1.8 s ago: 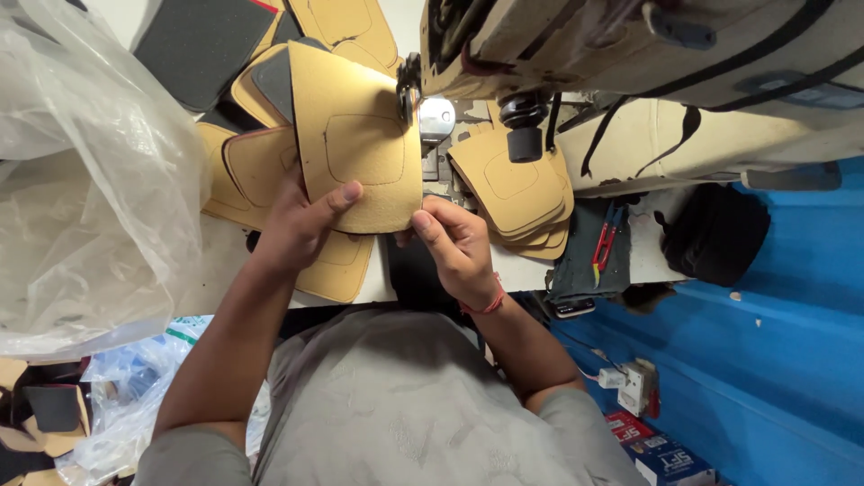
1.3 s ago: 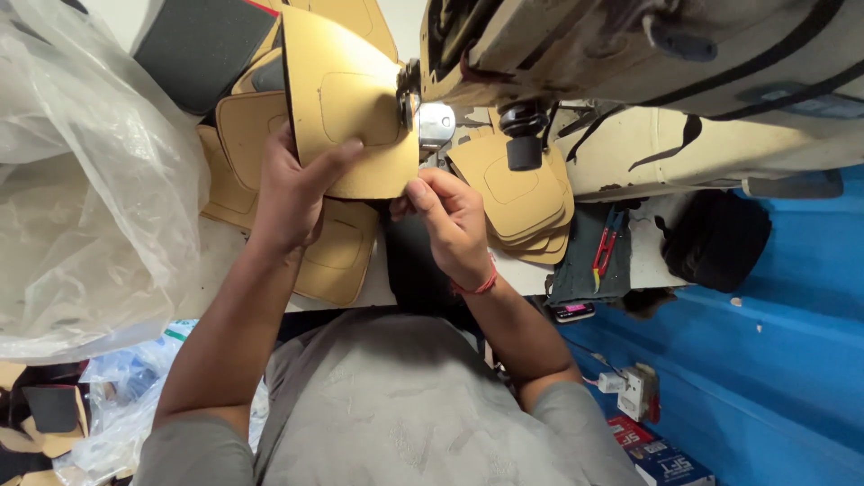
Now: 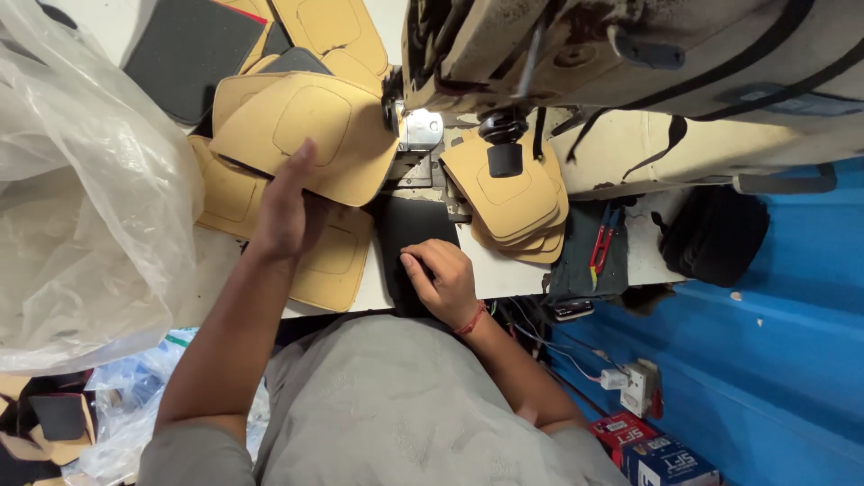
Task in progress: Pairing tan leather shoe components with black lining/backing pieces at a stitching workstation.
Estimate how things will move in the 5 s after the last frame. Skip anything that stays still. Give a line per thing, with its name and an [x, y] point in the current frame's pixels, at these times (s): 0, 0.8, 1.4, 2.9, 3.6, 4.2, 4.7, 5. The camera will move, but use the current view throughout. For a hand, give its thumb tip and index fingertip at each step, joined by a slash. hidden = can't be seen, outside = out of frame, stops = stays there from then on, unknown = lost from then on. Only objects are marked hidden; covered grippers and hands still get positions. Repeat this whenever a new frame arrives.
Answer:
tan leather piece with black lining: [311, 132] [310, 155] [310, 120] [349, 179] [343, 179] [348, 165] [335, 108] [334, 80]
left hand: [310, 146]/[342, 135] [338, 168]/[347, 165] [320, 143]/[348, 145] [342, 168]/[296, 90] [328, 178]/[276, 112] [349, 215]/[328, 171] [347, 157]/[318, 108] [346, 124]/[317, 73]
right hand: [405, 256]/[407, 255] [401, 258]/[405, 255] [402, 254]/[405, 251] outside [398, 255]/[389, 250] [408, 248]/[394, 251] [405, 188]/[391, 204] [414, 177]/[407, 190]

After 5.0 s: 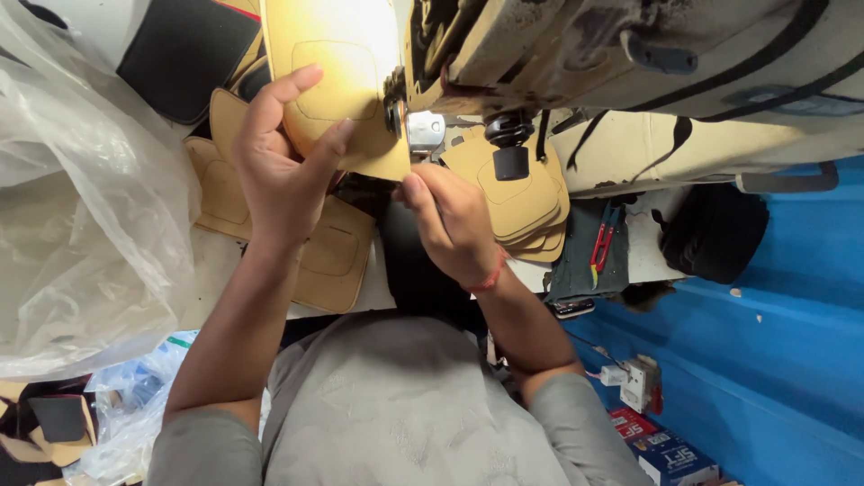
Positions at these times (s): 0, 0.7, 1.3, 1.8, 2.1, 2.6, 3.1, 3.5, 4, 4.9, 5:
tan leather piece with black lining: [335, 81] [344, 50] [355, 104] stops
tan leather piece: [510, 186] [510, 186] [510, 186] [490, 184] [491, 184] [493, 191] [561, 212] [379, 256] [366, 244] [338, 193] [337, 188]
black lining piece: [420, 263] [420, 263] [420, 263] [428, 261] [414, 255] [409, 270] [389, 253] [380, 197] [371, 251] hidden hidden
gray sewing machine lever: [787, 180] [757, 185] [777, 181] stops
left hand: [347, 125]/[319, 74] [342, 76]/[315, 25] [415, 249]/[403, 209] [407, 261]/[442, 226] [385, 244]/[416, 206] [398, 257]/[402, 238] [384, 233]/[380, 209] [367, 239]/[378, 215] [341, 226]/[364, 208] [334, 174]/[341, 150] [333, 169]/[341, 144]
right hand: [415, 178]/[408, 191] [694, 187]/[745, 173] [521, 198]/[556, 167] [496, 205]/[529, 165] [498, 205]/[533, 165] [519, 210]/[531, 211] [583, 236]/[584, 217] [433, 262]/[428, 263] [422, 256]/[418, 259] [412, 212]/[402, 213] [426, 210]/[422, 203]

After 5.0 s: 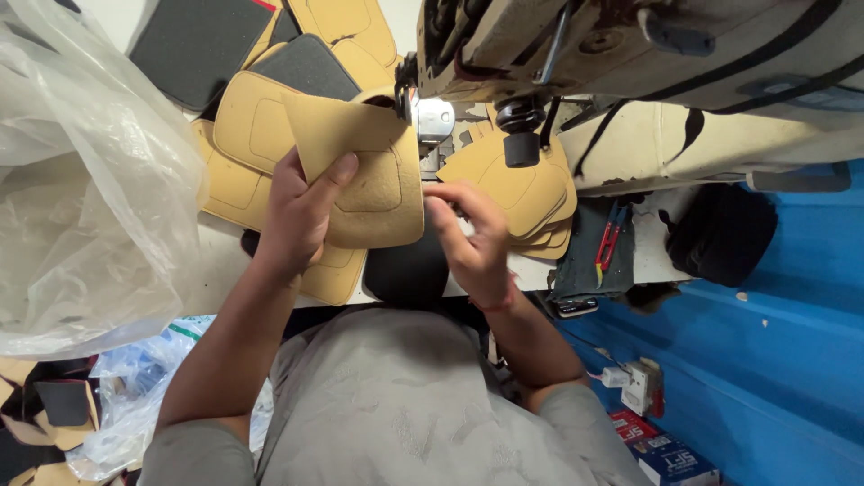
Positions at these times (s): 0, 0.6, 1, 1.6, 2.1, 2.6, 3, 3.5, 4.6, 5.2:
tan leather piece: [359, 171] [359, 157] [365, 152] [356, 137] [354, 87] [336, 61] [319, 83] [318, 122] [335, 109] [351, 134]
left hand: [351, 157]/[358, 133] [349, 145]/[357, 121] [353, 156]/[353, 122] [343, 182]/[356, 149] [356, 133]/[358, 101] [354, 102]/[341, 74] [335, 112]/[335, 100] [338, 147]/[352, 143] [354, 127]/[374, 136] [360, 155]/[399, 164]
right hand: [441, 200]/[436, 193] [719, 178]/[768, 164] [433, 224]/[419, 210] [409, 219]/[390, 223] [414, 171]/[394, 186] [409, 246]/[401, 247] [412, 246]/[407, 249] [403, 258]/[407, 258] [402, 257]/[406, 257] [407, 264]/[409, 258]

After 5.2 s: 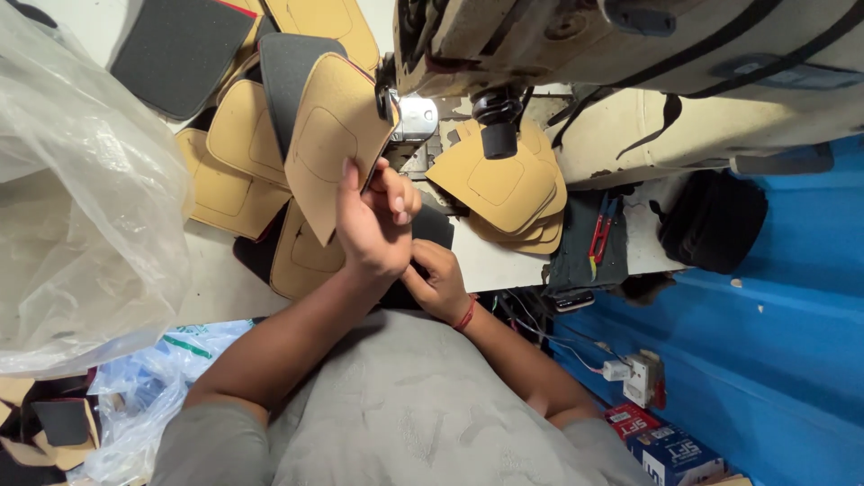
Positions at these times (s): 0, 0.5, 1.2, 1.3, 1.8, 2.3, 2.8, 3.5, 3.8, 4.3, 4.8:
tan leather piece: [336, 142] [346, 147] [350, 177] [349, 175] [339, 134] [334, 89] [324, 44] [341, 125] stops
tan leather piece: [493, 178] [493, 178] [493, 178] [493, 178] [493, 178] [493, 178] [493, 178] [493, 178] [493, 178] [480, 196] [497, 238]
black lining piece: [427, 229] [427, 229] [427, 229] [427, 229] [427, 229] [427, 229] [427, 229] [427, 229] [427, 229] [411, 280] [375, 236]
left hand: [346, 162]/[386, 170] [372, 244]/[353, 217] [341, 205]/[316, 168] [348, 213]/[319, 168] [350, 180]/[312, 130] [344, 127]/[309, 76] [329, 81]/[290, 30] [344, 84]/[328, 40] [400, 257]/[381, 216] [412, 263]/[408, 235] [369, 225]/[375, 206]
right hand: [400, 268]/[402, 262] [402, 267]/[405, 267] [405, 256]/[393, 260] [407, 254]/[395, 259] [410, 220]/[398, 233] [408, 179]/[395, 200] [749, 153]/[773, 142] [642, 174]/[654, 164] [494, 207]/[533, 163] [505, 198]/[515, 191] [536, 235]/[527, 215]

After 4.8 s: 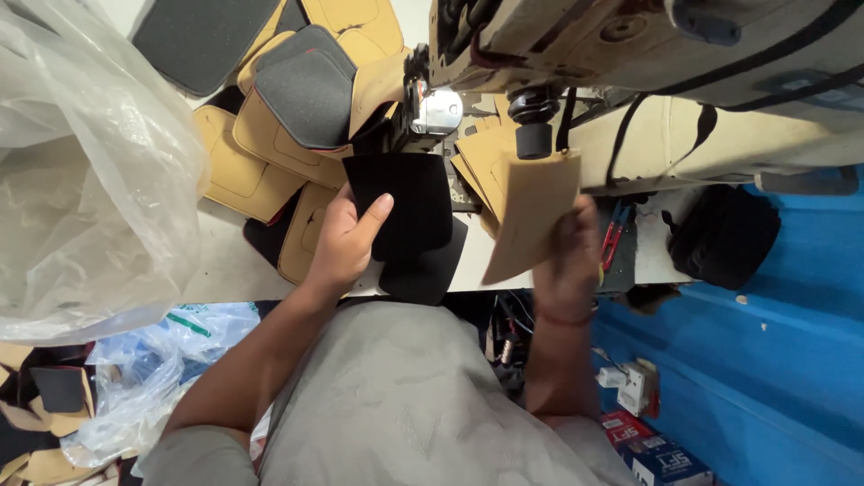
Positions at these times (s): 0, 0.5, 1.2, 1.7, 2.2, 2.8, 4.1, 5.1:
tan leather piece: [533, 213] [389, 221] [378, 210] [369, 173] [365, 150] [371, 143] [361, 68] [332, 72]
black lining piece: [401, 205] [384, 164] [439, 204] hidden hidden hidden hidden hidden
left hand: [387, 199]/[394, 182] [327, 189]/[366, 169] [363, 202]/[370, 176] [357, 152]/[349, 114] [360, 132]/[341, 86] [349, 127]/[341, 82] [350, 93]/[368, 82] [332, 100]/[353, 97]
right hand: [558, 222]/[551, 201] [442, 232]/[443, 215] [438, 226]/[452, 202] [436, 189]/[430, 192] [732, 177]/[779, 161] [474, 214]/[470, 197] [423, 155]/[403, 165] [418, 237]/[415, 238]

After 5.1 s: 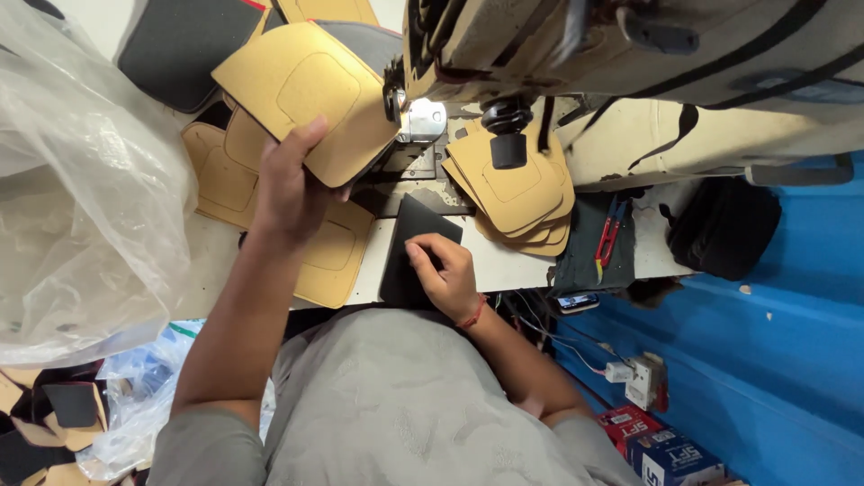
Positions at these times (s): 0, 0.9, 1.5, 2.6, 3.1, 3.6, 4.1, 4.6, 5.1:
tan leather piece: [311, 97] [318, 150] [322, 126] [343, 171] [343, 169] [349, 174] [345, 133] [347, 82] [344, 49]
left hand: [316, 121]/[338, 116] [340, 167]/[371, 175] [348, 136]/[380, 146] [423, 227]/[457, 215] [340, 188]/[281, 118] [354, 216]/[301, 144] [361, 182]/[304, 102] [354, 113]/[289, 31] [349, 70]/outside
right hand: [412, 248]/[409, 249] [412, 251]/[413, 250] [412, 251]/[413, 250] [411, 256]/[419, 245] [399, 247]/[385, 242] [406, 254]/[393, 259] [412, 219]/[397, 230] [459, 206]/[449, 203] [737, 175]/[780, 166]

